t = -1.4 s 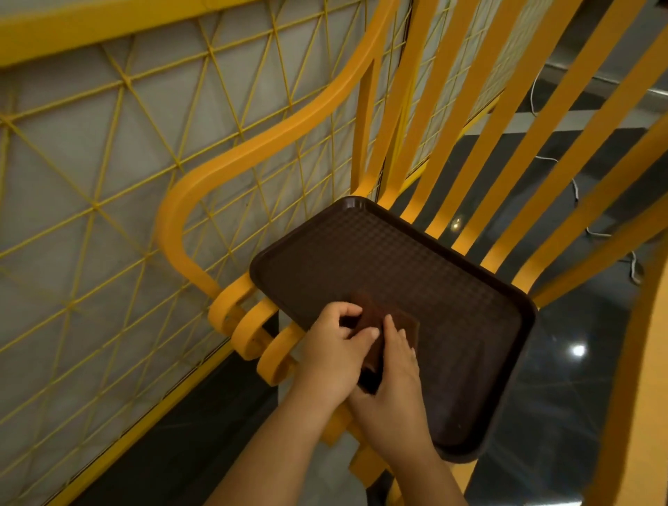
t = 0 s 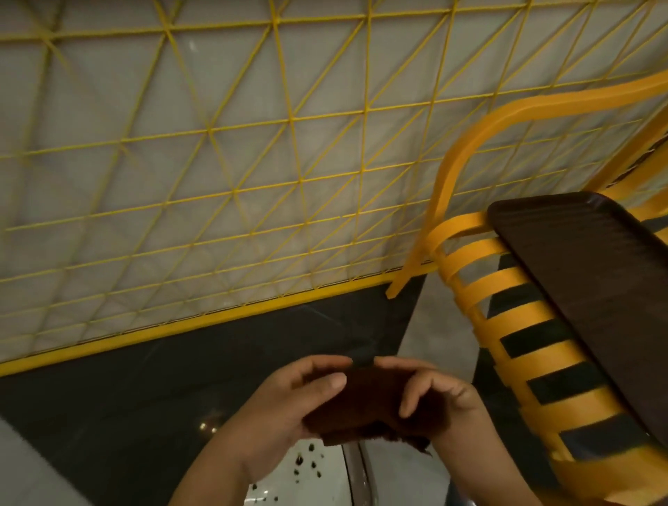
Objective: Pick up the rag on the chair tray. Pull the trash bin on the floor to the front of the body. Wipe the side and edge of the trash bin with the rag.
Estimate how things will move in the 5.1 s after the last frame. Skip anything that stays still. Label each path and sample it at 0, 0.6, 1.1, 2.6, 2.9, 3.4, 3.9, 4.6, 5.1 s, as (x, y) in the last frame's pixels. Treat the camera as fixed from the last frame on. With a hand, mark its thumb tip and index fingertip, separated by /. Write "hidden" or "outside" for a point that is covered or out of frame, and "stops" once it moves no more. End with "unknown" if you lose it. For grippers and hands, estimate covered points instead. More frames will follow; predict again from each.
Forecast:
dark brown rag: (374, 405) outside outside outside (365, 505) (354, 505) outside outside outside
small trash bin with stained white lid: (308, 478) (308, 478) (299, 478) (274, 474) (276, 468) stops
left hand: (344, 380)/(354, 368) outside outside outside outside stops
right hand: (394, 410)/(384, 407) outside outside/(435, 469) (369, 484)/(372, 457) (359, 486)/(366, 437) (345, 488)/(346, 462) outside outside outside

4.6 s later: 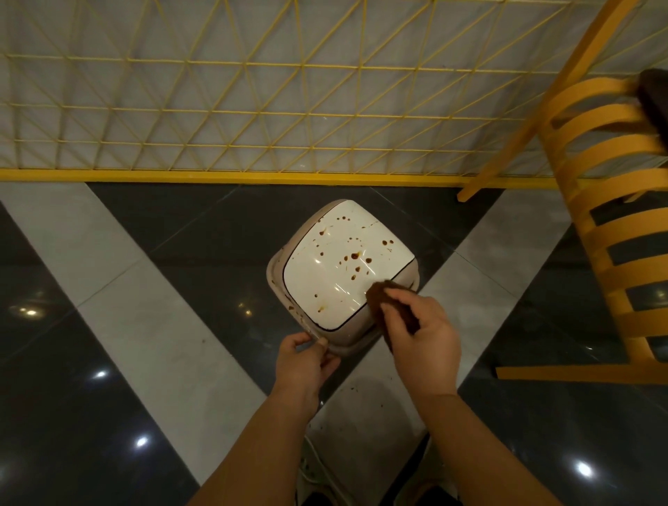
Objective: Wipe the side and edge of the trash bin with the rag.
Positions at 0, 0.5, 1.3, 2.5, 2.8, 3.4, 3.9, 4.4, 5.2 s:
dark brown rag: (388, 311) (371, 335) (367, 368) (387, 342) (361, 370) (367, 368) (366, 366) (386, 339) (364, 340)
small trash bin with stained white lid: (342, 275) (343, 274) (343, 275) (343, 273) (344, 273) (343, 273) (343, 272) (339, 270) (326, 269)
left hand: (327, 340)/(319, 331) (327, 339)/(320, 331) (327, 340)/(318, 333) (328, 337)/(320, 331) (329, 338)/(321, 332) (329, 337)/(320, 331) (331, 339)/(324, 330) (320, 334)/(315, 326) (337, 341)/(334, 327)
right hand: (385, 311)/(386, 290) (365, 345)/(362, 327) (377, 340)/(381, 340) (394, 311)/(401, 313) (365, 335)/(373, 337) (373, 335)/(372, 330) (375, 333)/(381, 334) (392, 309)/(389, 311) (375, 306)/(381, 309)

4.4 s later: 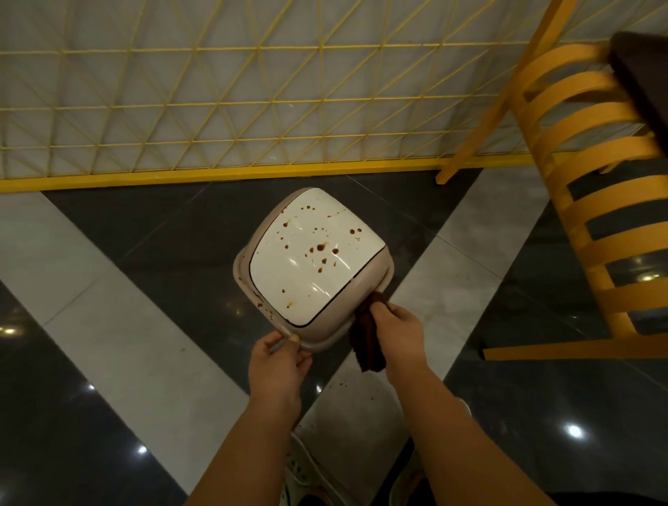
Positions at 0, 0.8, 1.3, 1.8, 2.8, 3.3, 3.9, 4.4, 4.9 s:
dark brown rag: (367, 334) (345, 337) (345, 336) (348, 331) (320, 357) (330, 350) (366, 339) (363, 342) (381, 360)
small trash bin with stained white lid: (313, 267) (299, 267) (298, 266) (297, 267) (294, 270) (296, 270) (313, 277) (313, 276) (316, 281)
left hand: (297, 336)/(292, 328) (315, 342)/(312, 327) (310, 341)/(307, 333) (306, 344)/(300, 337) (295, 337)/(282, 337) (302, 335)/(290, 331) (294, 345)/(297, 341) (293, 342)/(291, 339) (320, 348)/(315, 349)
right hand: (371, 303)/(369, 305) (354, 301)/(361, 304) (351, 299)/(358, 301) (354, 295)/(359, 296) (333, 329)/(338, 324) (343, 321)/(344, 320) (371, 305)/(370, 306) (371, 309)/(372, 308) (382, 322)/(374, 330)

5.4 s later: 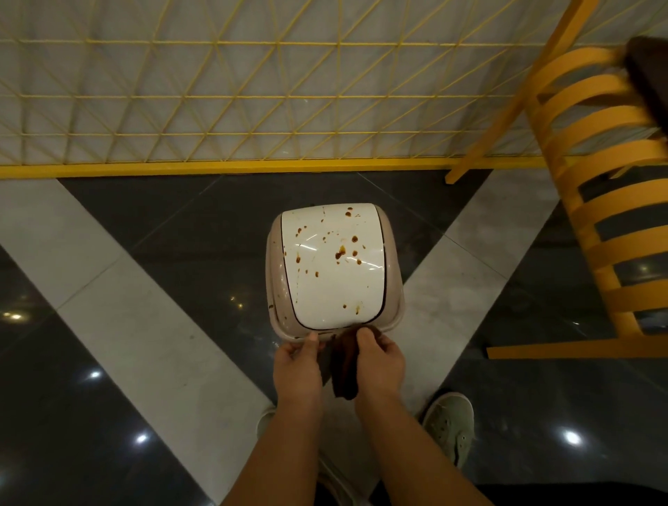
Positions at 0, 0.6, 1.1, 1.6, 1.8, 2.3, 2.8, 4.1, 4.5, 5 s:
dark brown rag: (347, 362) (352, 359) (370, 348) (369, 351) (360, 354) (337, 367) (334, 368) (357, 373) (368, 378) (362, 361)
left hand: (314, 333)/(308, 336) (323, 334)/(319, 340) (333, 339)/(325, 337) (326, 343)/(314, 344) (315, 349)/(311, 342) (318, 351)/(313, 349) (320, 349)/(316, 350) (339, 349)/(336, 347) (338, 343)/(332, 340) (341, 342)/(338, 340)
right hand: (359, 331)/(363, 330) (362, 328)/(366, 329) (375, 316)/(385, 320) (371, 317)/(382, 317) (369, 325)/(375, 326) (348, 336)/(351, 335) (349, 336)/(348, 335) (372, 345)/(370, 338) (371, 348)/(372, 345) (379, 335)/(378, 329)

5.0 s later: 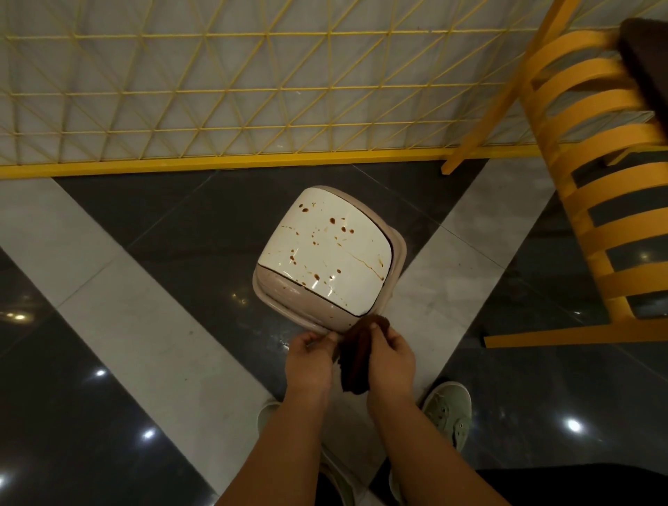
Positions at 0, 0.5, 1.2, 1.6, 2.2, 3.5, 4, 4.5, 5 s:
dark brown rag: (357, 353) (394, 342) (347, 348) (367, 342) (377, 331) (372, 331) (373, 338) (362, 344) (366, 339)
small trash bin with stained white lid: (329, 260) (338, 259) (335, 267) (336, 267) (336, 266) (333, 267) (328, 268) (324, 269) (321, 272)
left hand: (335, 334)/(332, 332) (328, 329)/(321, 326) (330, 332)/(334, 325) (332, 333)/(330, 324) (331, 328)/(322, 319) (334, 330)/(323, 318) (329, 337)/(320, 337) (322, 341)/(307, 335) (332, 342)/(311, 339)
right hand: (373, 327)/(372, 321) (398, 313)/(394, 309) (362, 329)/(369, 319) (378, 324)/(387, 318) (389, 305)/(394, 298) (389, 315)/(389, 310) (391, 305)/(393, 302) (375, 314)/(392, 313) (379, 311)/(383, 311)

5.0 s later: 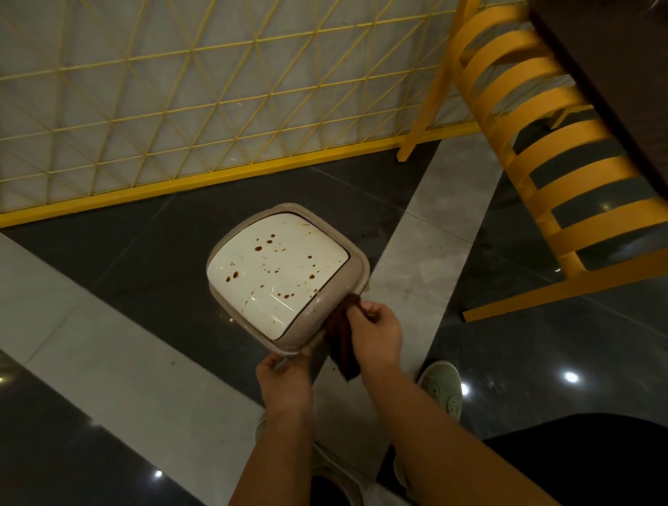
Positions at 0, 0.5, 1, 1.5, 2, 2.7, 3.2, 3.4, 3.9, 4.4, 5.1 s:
dark brown rag: (341, 337) (325, 356) (332, 339) (342, 325) (325, 305) (340, 297) (335, 325) (339, 300) (346, 320) (353, 346) (368, 348)
small trash bin with stained white lid: (287, 279) (280, 281) (274, 285) (274, 287) (272, 287) (270, 287) (268, 287) (267, 287) (273, 281) (278, 289) (284, 293)
left hand: (308, 346)/(289, 347) (297, 356)/(291, 350) (302, 359)/(294, 354) (302, 359)/(298, 354) (307, 358)/(297, 354) (304, 359)/(294, 351) (305, 355)/(296, 351) (309, 354)/(300, 349) (319, 346)/(313, 343) (311, 348)/(307, 345) (305, 350)/(296, 346)
right hand: (350, 307)/(354, 306) (326, 327)/(339, 320) (334, 312)/(343, 308) (353, 293)/(356, 293) (330, 282)/(330, 268) (349, 274)/(343, 262) (337, 311)/(342, 278) (342, 287)/(346, 258) (350, 311)/(345, 284) (349, 334)/(347, 310) (365, 337)/(360, 317)

